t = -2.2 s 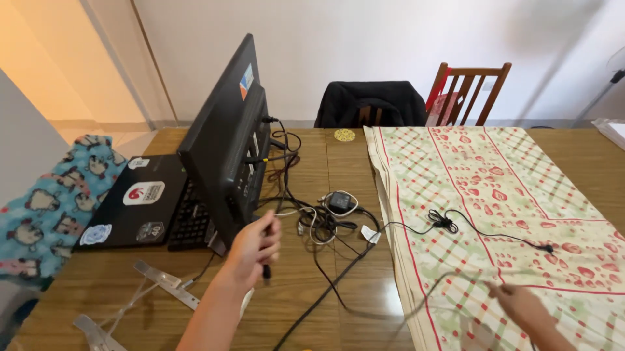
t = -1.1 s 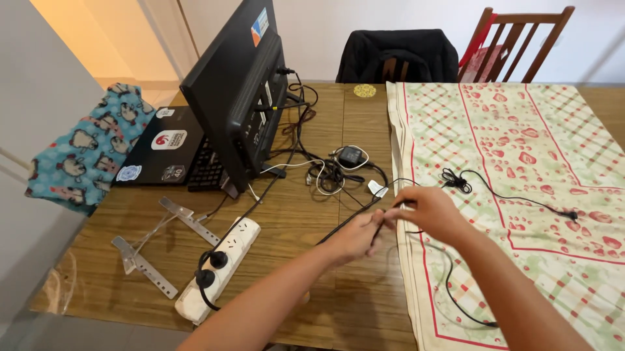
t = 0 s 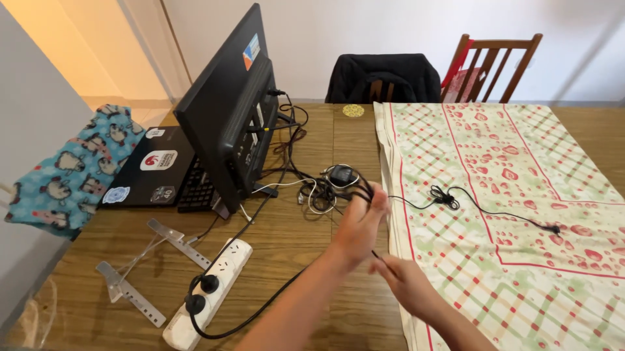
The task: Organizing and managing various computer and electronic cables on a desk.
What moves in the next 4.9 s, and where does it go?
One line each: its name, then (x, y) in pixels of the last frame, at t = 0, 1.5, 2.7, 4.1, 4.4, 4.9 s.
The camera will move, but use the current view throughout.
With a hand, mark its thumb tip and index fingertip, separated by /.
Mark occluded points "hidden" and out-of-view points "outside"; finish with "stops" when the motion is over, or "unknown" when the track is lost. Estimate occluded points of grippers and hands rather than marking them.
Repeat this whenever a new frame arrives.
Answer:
black cable: (363, 195) (386, 237) (304, 235) (267, 208) stops
left hand: (382, 193)/(381, 217) (370, 209)/(353, 243) (287, 228)/(294, 234) (241, 241)/(251, 236) (248, 232)/(248, 226) (263, 222)/(262, 205)
right hand: (380, 262)/(374, 270) (368, 245)/(357, 246) (313, 230)/(312, 241) (282, 206)/(281, 209) (274, 209)/(280, 210) (310, 195)/(308, 190)

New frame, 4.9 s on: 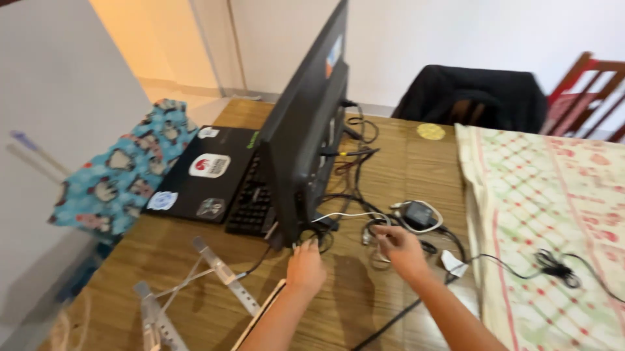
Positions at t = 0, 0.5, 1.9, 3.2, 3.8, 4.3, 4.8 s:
black power adapter with cord: (419, 214) (419, 214) (435, 214) (479, 278) (547, 331) outside outside
short white USB cable: (432, 228) (432, 228) (432, 228) (477, 264) (525, 316) outside outside
left hand: (318, 262)/(317, 239) (400, 256)/(390, 248) (392, 306)/(360, 278) (482, 275)/(492, 284) (516, 283)/(525, 298) outside unknown
right hand: (377, 237)/(374, 231) (487, 282)/(476, 277) (495, 307)/(491, 306) (525, 338)/(500, 301) outside outside outside

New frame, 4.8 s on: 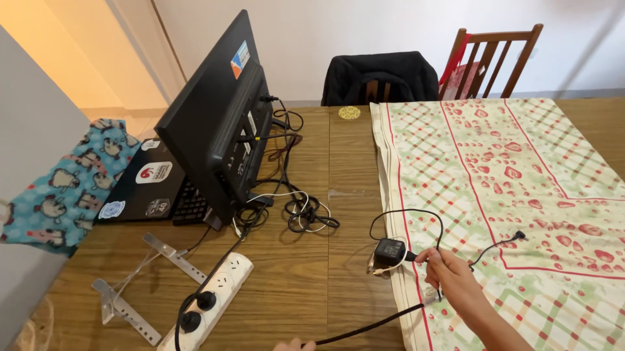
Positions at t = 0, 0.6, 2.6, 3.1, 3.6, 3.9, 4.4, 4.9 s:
black power adapter with cord: (390, 252) (385, 253) (457, 309) (412, 289) (405, 296) (391, 305) (501, 260) (481, 277)
short white USB cable: (397, 264) (386, 268) (402, 322) stops
right hand: (432, 249)/(417, 264) (414, 275)/(409, 295) unknown

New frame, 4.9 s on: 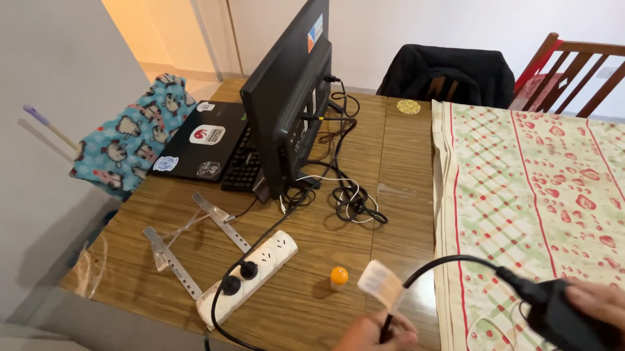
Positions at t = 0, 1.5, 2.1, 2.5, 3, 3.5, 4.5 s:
black power adapter with cord: (571, 317) (342, 299) (354, 308) (360, 314) (386, 335) (372, 327) (363, 317)
small bottle with orange cap: (339, 278) (387, 257) (403, 263) stops
left hand: (413, 338)/(408, 332) (344, 290)/(329, 284) (357, 301)/(328, 276) outside outside/(569, 343) (371, 268)/(374, 280) (343, 248)/(347, 228)
right hand: (587, 294)/(562, 299) (379, 260)/(390, 251) (452, 320)/(462, 298) outside (567, 341)/outside (503, 300)/(502, 298) (383, 305)/(377, 298)

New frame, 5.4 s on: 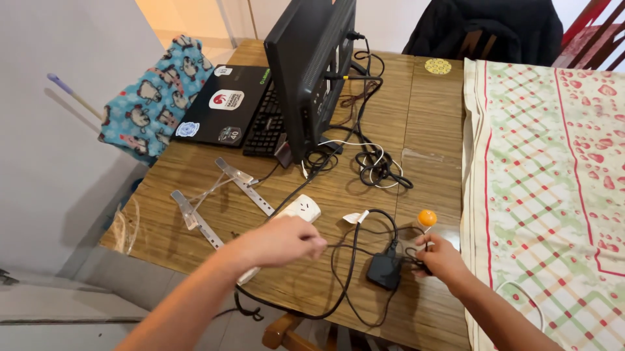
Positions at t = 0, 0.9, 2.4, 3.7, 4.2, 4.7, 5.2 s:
left hand: (325, 244)/(316, 261) (387, 180)/(381, 187) (340, 225)/(348, 212) (366, 289)/(369, 289) unknown
right hand: (418, 253)/(417, 248) (385, 265)/(384, 252) (577, 242)/(589, 264) (410, 259)/(416, 269) (429, 307)/(397, 289) (409, 315)/(412, 319) (395, 208)/(382, 223)

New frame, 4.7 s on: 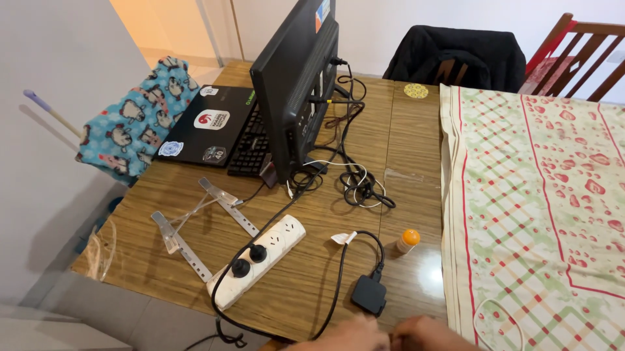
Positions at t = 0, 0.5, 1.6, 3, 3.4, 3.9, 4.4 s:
short white USB cable: (498, 317) (498, 317) (498, 317) (500, 244) (422, 187) (349, 158) (347, 185)
left hand: (385, 349)/(383, 342) (346, 224)/(341, 232) (360, 269)/(352, 245) (480, 235)/(482, 242) (412, 208)/(408, 206) (345, 175)/(346, 173) (332, 203)/(333, 204)
right hand: (398, 341)/(402, 344) (382, 232)/(370, 246) (360, 273)/(370, 247) (519, 253)/(514, 244) (422, 200)/(429, 201) (362, 177)/(362, 176) (356, 193)/(356, 197)

